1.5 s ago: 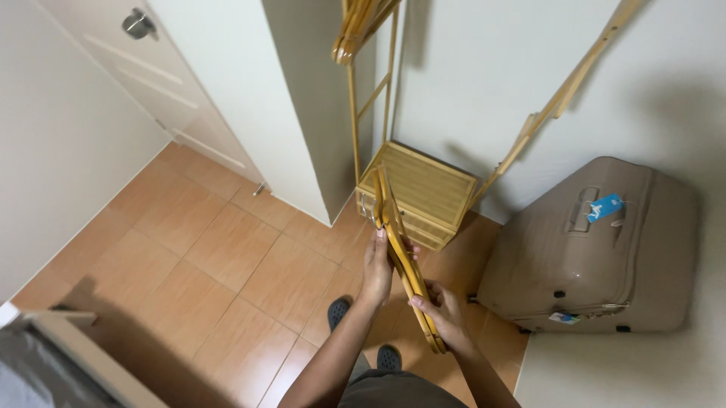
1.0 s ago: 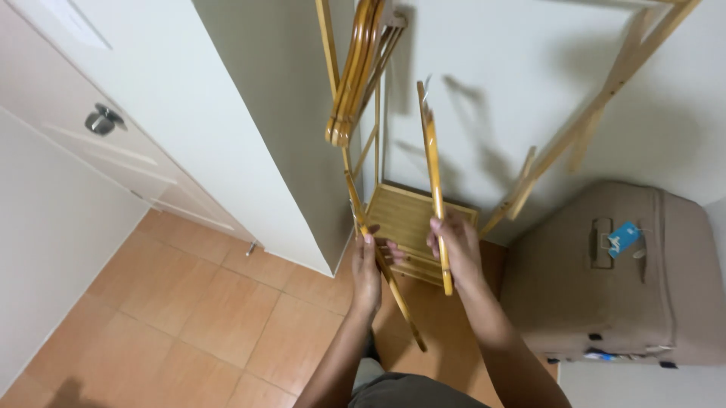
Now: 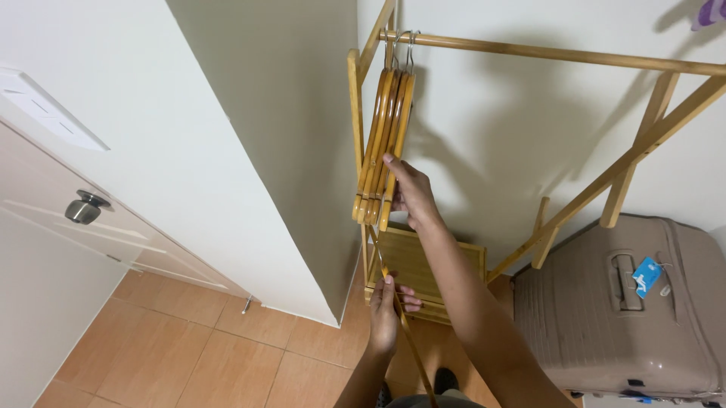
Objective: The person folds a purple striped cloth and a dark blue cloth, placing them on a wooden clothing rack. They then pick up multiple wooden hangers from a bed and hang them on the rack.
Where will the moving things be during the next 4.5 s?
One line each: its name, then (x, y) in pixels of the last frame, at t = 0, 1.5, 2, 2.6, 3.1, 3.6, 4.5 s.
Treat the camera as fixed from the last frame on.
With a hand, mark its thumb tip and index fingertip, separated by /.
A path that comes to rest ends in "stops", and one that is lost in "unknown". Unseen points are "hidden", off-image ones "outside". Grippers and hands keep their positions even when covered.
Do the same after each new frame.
wooden hanger: (399, 142) (452, 123) (452, 123) (452, 123) (452, 123) (452, 123) hidden
wooden hanger: (396, 297) (468, 203) (456, 139) (433, 140) (433, 129) stops
left hand: (386, 278)/(398, 272) (495, 198)/(485, 190) (462, 217)/(445, 194) (428, 209)/(423, 194) (431, 214)/(419, 201) (433, 270)/(413, 254) outside/(516, 393)
right hand: (388, 156)/(390, 163) (467, 185)/(464, 152) (460, 110)/(462, 71) (442, 114)/(445, 85) (455, 145)/(464, 117) (444, 221)/(453, 192) (553, 281)/(536, 275)

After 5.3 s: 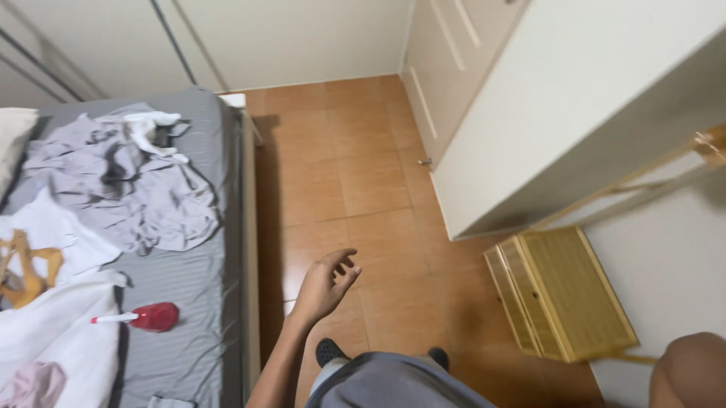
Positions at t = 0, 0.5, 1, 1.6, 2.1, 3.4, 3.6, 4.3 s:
pair of wooden hangers: hidden (13, 309) (13, 309) (13, 309) (13, 309) (41, 286) (50, 238) (45, 219)
wooden hanger: (43, 266) (43, 266) (43, 266) (43, 266) (43, 266) (67, 257) (74, 204) (101, 180)
wooden hanger: hidden outside outside outside outside (39, 282) (50, 230) (68, 232)
left hand: (359, 271)/(355, 253) (234, 291)/(229, 277) (157, 285)/(148, 279) (40, 319)/(36, 312) (55, 310)/(48, 314) (72, 294)/(68, 302) (74, 244)/(83, 252) (60, 232)/(76, 236)

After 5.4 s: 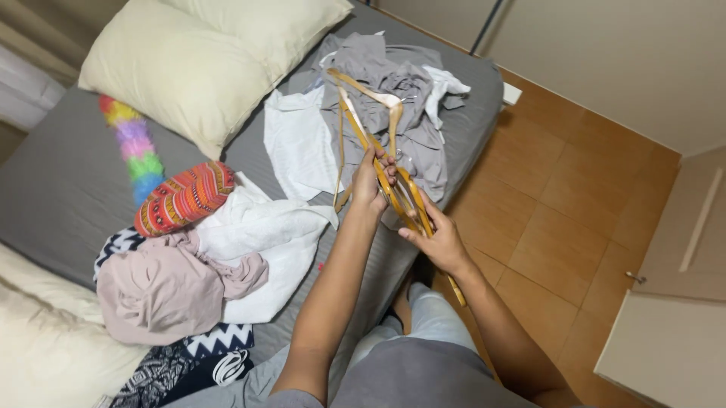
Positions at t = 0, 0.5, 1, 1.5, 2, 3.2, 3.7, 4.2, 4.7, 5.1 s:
pair of wooden hangers: (411, 210) (520, 270) outside outside outside outside outside outside outside outside
left hand: (369, 145)/(381, 153) (500, 220)/(511, 207) (677, 365)/(674, 377) outside outside outside outside outside outside outside
right hand: (404, 227)/(415, 187) (495, 277)/(519, 240) (612, 389)/(638, 362) outside outside outside outside outside outside outside

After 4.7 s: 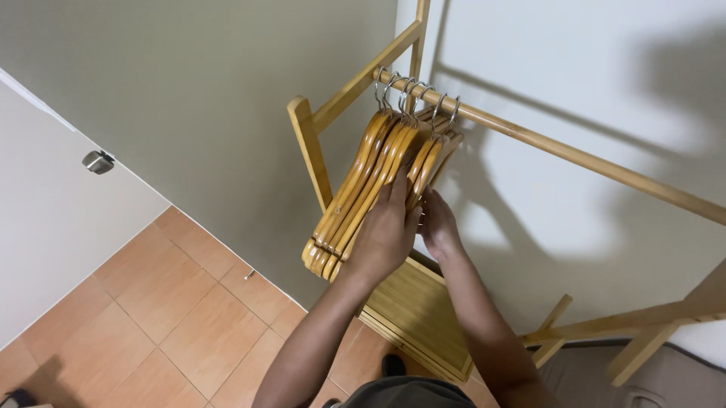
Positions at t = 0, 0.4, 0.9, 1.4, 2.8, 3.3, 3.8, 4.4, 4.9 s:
left hand: (419, 209)/(399, 167) (421, 220)/(384, 158) (408, 214)/(383, 162) (395, 246)/(363, 190) outside outside outside outside outside
right hand: (428, 191)/(412, 187) (456, 156)/(462, 148) (448, 152)/(462, 146) (442, 204)/(453, 198) outside outside outside outside outside

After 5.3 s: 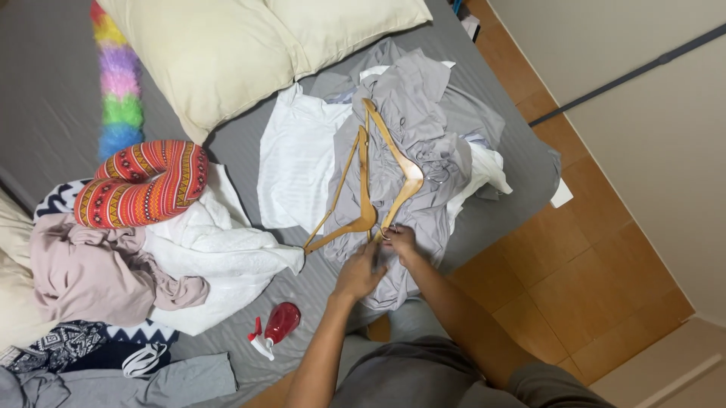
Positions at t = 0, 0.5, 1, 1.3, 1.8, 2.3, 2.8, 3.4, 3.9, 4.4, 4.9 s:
wooden hanger: (410, 176) (410, 155) (407, 155) (424, 170) (414, 297) outside outside outside outside outside outside
wooden hanger: (362, 213) (361, 207) (365, 232) (368, 248) (370, 251) (432, 345) outside outside outside outside outside
left hand: (387, 270)/(375, 240) (393, 238)/(385, 213) (397, 248)/(388, 235) (376, 240)/(375, 253) (401, 288)/(413, 280) (475, 392)/(479, 407) outside outside outside outside outside
right hand: (383, 230)/(383, 232) (388, 221)/(390, 212) (397, 226)/(400, 217) (416, 237)/(416, 236) (418, 340)/(418, 334) outside outside outside outside outside outside

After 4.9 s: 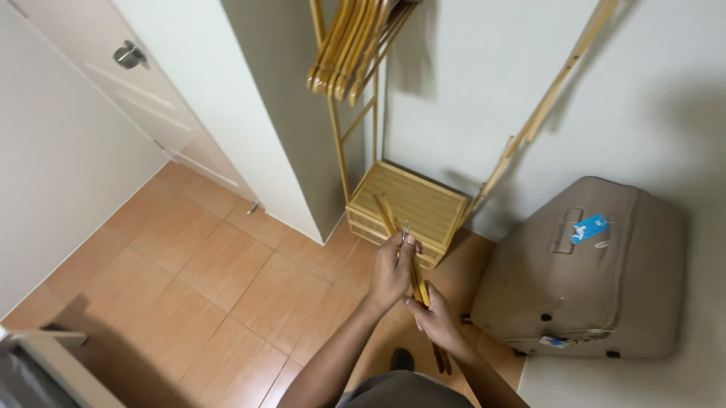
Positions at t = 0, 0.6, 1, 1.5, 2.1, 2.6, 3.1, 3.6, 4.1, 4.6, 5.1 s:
wooden hanger: (415, 278) (446, 166) (406, 93) (431, 76) (406, 84) (411, 77) (423, 42) (412, 50) (412, 50) hidden hidden
wooden hanger: (410, 280) (436, 179) (410, 114) (412, 85) (393, 83) (402, 77) (416, 42) (404, 50) (404, 50) hidden hidden
left hand: (410, 238)/(416, 249) (442, 103)/(445, 124) outside/(413, 15) outside outside (413, 49)/(391, 13) (407, 77)/(383, 42) (383, 155)/(353, 131) (402, 262)/(374, 230) (368, 375)/(340, 348) outside
right hand: (405, 302)/(409, 297) (423, 217)/(441, 196) (385, 126)/(411, 119) (414, 90)/(412, 98) (404, 90)/(429, 90) (423, 73)/(409, 87) (424, 88)/(426, 76) (420, 183)/(442, 171) (423, 260)/(441, 234) (374, 340)/(373, 303) outside/(262, 389)

